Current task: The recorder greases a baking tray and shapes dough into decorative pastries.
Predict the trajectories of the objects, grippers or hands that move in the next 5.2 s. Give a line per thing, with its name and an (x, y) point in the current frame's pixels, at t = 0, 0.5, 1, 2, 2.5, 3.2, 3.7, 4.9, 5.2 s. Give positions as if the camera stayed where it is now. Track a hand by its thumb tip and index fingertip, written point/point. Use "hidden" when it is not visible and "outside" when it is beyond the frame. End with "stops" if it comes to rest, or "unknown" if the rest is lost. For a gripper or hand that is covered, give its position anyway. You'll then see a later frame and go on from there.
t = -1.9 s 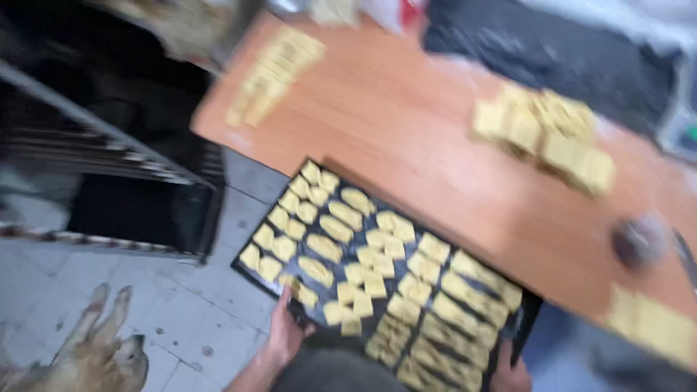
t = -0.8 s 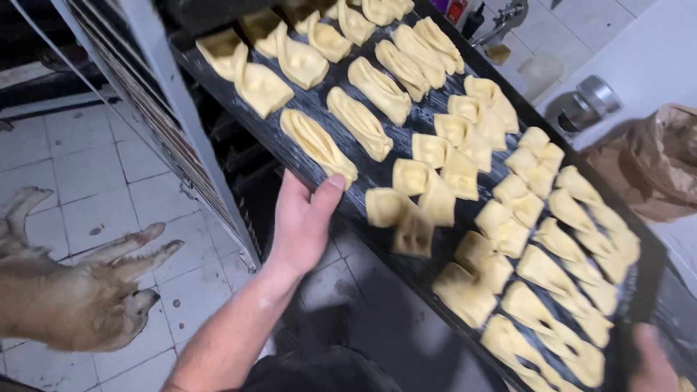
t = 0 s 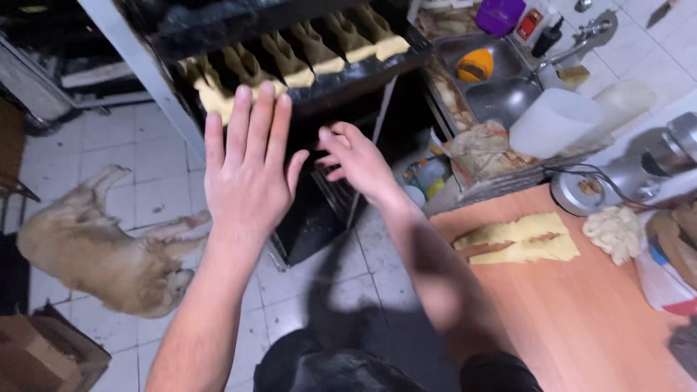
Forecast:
empty black baking tray: hidden (352, 159) (459, 358) (480, 386) (483, 391) outside outside outside outside
left hand: (304, 152)/(281, 96) (242, 212)/(237, 188) (373, 262)/(383, 264) (419, 368)/(404, 364) (469, 312)/(460, 283) (490, 323)/(496, 294) (499, 318)/(507, 297) (491, 314)/(499, 294) (492, 311)/(498, 291)
right hand: (327, 131)/(322, 133) (410, 213)/(413, 196) outside outside outside outside outside outside outside

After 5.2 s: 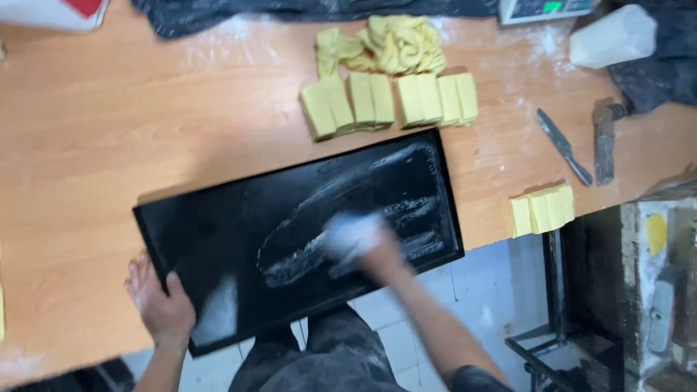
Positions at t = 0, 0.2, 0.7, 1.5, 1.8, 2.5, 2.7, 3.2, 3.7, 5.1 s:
empty black baking tray: (305, 240) (314, 238) (314, 237) (294, 239) (277, 244) (286, 245) (288, 237) (301, 246) (310, 233) (312, 235)
butter in blue and white wrapper: (351, 236) (441, 175) (437, 159) (293, 188) (141, 237) (206, 308) (190, 219) (337, 289) (289, 265) (346, 242)
left hand: (174, 275)/(146, 255) (182, 274)/(156, 254) (178, 276)/(145, 256) (178, 280)/(150, 261) (160, 290)/(141, 265) (155, 288)/(150, 268) (155, 286)/(151, 266) (165, 280)/(155, 264) (165, 277)/(154, 264) (169, 281)/(153, 269)
right hand: (345, 246)/(340, 234) (400, 192)/(401, 188) (415, 161)/(420, 166) (281, 172)/(288, 174) (147, 245)/(139, 232) (221, 267)/(207, 262) (205, 262)/(191, 259) (327, 296)/(330, 282) (281, 267)/(276, 253) (327, 236)/(336, 225)

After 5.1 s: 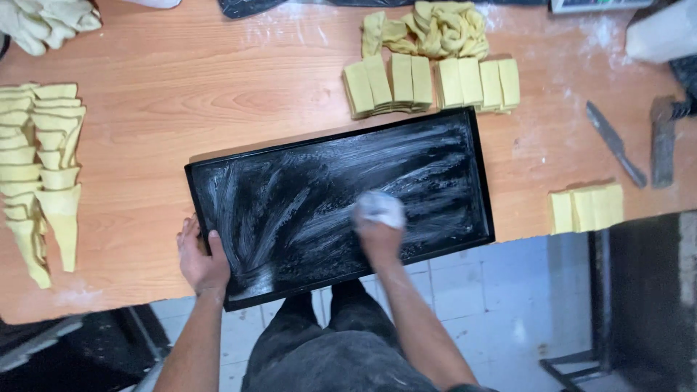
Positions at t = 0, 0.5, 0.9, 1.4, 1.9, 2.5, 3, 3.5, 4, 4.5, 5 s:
empty black baking tray: (343, 207) (327, 210) (328, 211) (342, 210) (353, 203) (337, 206) (350, 218) (336, 206) (313, 222) (273, 248) (281, 231)
butter in blue and white wrapper: (378, 211) (372, 251) (482, 197) (338, 218) (404, 135) (229, 293) (438, 256) (623, 162) stops
double stack of dough rectangles: (367, 86) (367, 86) (367, 86) (367, 86) (367, 86) (367, 86) (367, 86) (367, 86) (367, 86) (367, 86) (375, 100)
left hand: (211, 233)/(198, 221) (207, 231)/(193, 218) (227, 234)/(195, 217) (214, 229)/(190, 215) (211, 228)/(188, 213) (185, 241)/(186, 226) (219, 239)/(208, 226) (260, 241)/(225, 232) (376, 238)/(356, 218) (372, 186)/(362, 163) (378, 104)/(370, 68)
right hand: (359, 205)/(368, 197) (361, 262)/(360, 251) (461, 197)/(474, 190) (324, 225)/(322, 215) (392, 130)/(401, 126) (250, 300)/(236, 294) (422, 260)/(428, 245) (569, 173)/(575, 165) (467, 215)/(467, 189) (427, 230)/(428, 203) (472, 272)/(478, 254)

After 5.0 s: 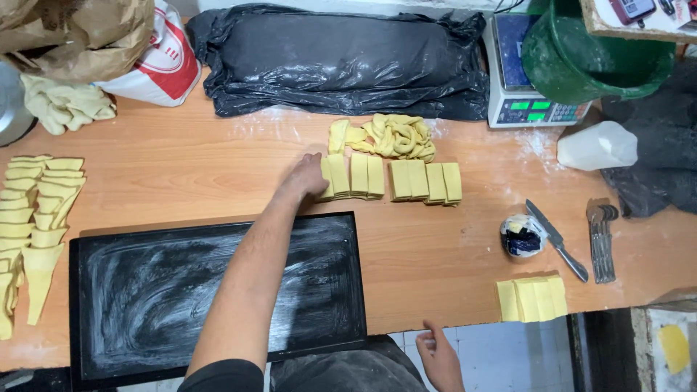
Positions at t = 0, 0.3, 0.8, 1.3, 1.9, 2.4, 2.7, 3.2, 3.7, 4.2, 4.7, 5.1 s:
double stack of dough rectangles: (322, 177) (333, 176) (316, 179) (312, 177) (302, 185) stops
row of overlapping dough rectangles: (525, 299) (525, 299) (525, 299) (525, 299) (525, 299) (525, 299) (525, 299) (525, 299) (503, 290) (508, 286) (508, 291) (518, 285)
small stack of dough rectangles: (558, 296) (558, 296) (558, 296) (558, 296) (535, 290) (559, 289) (570, 281) (474, 280) (457, 288) stops
left hand: (322, 181)/(317, 153) (331, 183)/(316, 171) (321, 181)/(302, 168) (319, 185)/(303, 165) (493, 294)/(491, 278) (481, 293)/(473, 275) (497, 285)/(489, 271) (468, 260)/(467, 273) (448, 261)/(460, 278) (451, 263)/(459, 279) stops
right hand: (418, 339)/(426, 322) (429, 342)/(436, 325) (455, 312)/(458, 293) (485, 305)/(481, 297) (528, 283)/(533, 277) (572, 286)/(556, 277) (583, 265)/(552, 254) (501, 278)/(491, 263) (506, 289)/(510, 286) (512, 290)/(520, 275) (504, 295)/(513, 279) (520, 284)/(522, 270)

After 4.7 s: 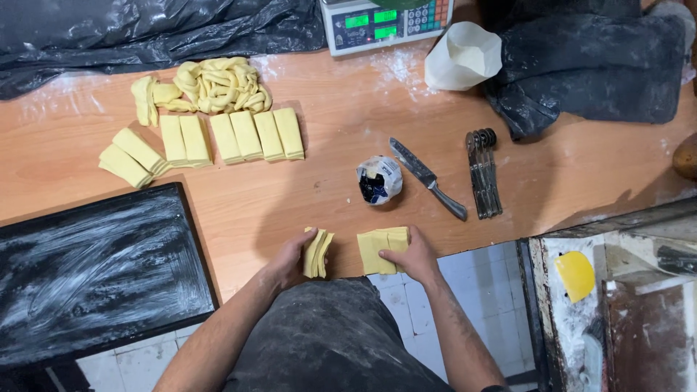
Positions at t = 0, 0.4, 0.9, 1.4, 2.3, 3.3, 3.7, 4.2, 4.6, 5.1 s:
row of overlapping dough rectangles: (383, 249) (401, 240) (405, 234) (396, 245) stops
small stack of dough rectangles: (317, 253) (317, 254) (314, 253) (303, 270) (204, 345) (283, 292) (308, 279) (326, 278) (328, 276) (359, 278)
left hand: (314, 228)/(327, 243) (314, 229)/(326, 243) (317, 228)/(330, 240) (307, 236)/(330, 245) (258, 272)/(295, 289) (282, 254)/(311, 253) (310, 264)/(310, 250) (322, 259)/(325, 251) (325, 257)/(328, 250) (367, 267)/(366, 252)
right hand: (380, 253)/(400, 233) (400, 240)/(415, 220) (371, 250)/(385, 219) (330, 258)/(339, 236) (257, 336)/(259, 304) (326, 284)/(337, 262) (376, 247)/(393, 226) (374, 252)/(382, 231) (368, 251)/(378, 241) (376, 246)/(384, 218)

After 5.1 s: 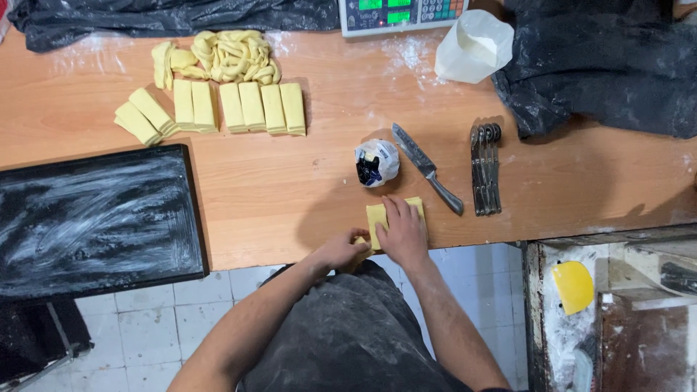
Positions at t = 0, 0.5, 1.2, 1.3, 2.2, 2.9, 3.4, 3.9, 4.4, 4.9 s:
small stack of dough rectangles: (359, 249) (345, 234) (328, 126) (318, 115) (316, 115) (303, 120) (305, 121) (311, 142) (466, 253) (426, 232)
left hand: (368, 245)/(367, 232) (344, 234)/(347, 219) (283, 196)/(286, 184) (277, 193)/(280, 186) (276, 198)/(280, 193) (276, 201)/(280, 197) (276, 201)/(281, 197) (279, 195)/(285, 191) (288, 189)/(291, 185) (325, 247)/(324, 241)
right hand: (378, 224)/(389, 198) (369, 213)/(374, 191) (316, 123)/(322, 119) (314, 104)/(317, 103) (304, 113)/(327, 109) (301, 123)/(301, 101) (305, 122)/(302, 96) (309, 156)/(319, 133) (449, 254)/(477, 255) (447, 229)/(459, 217)

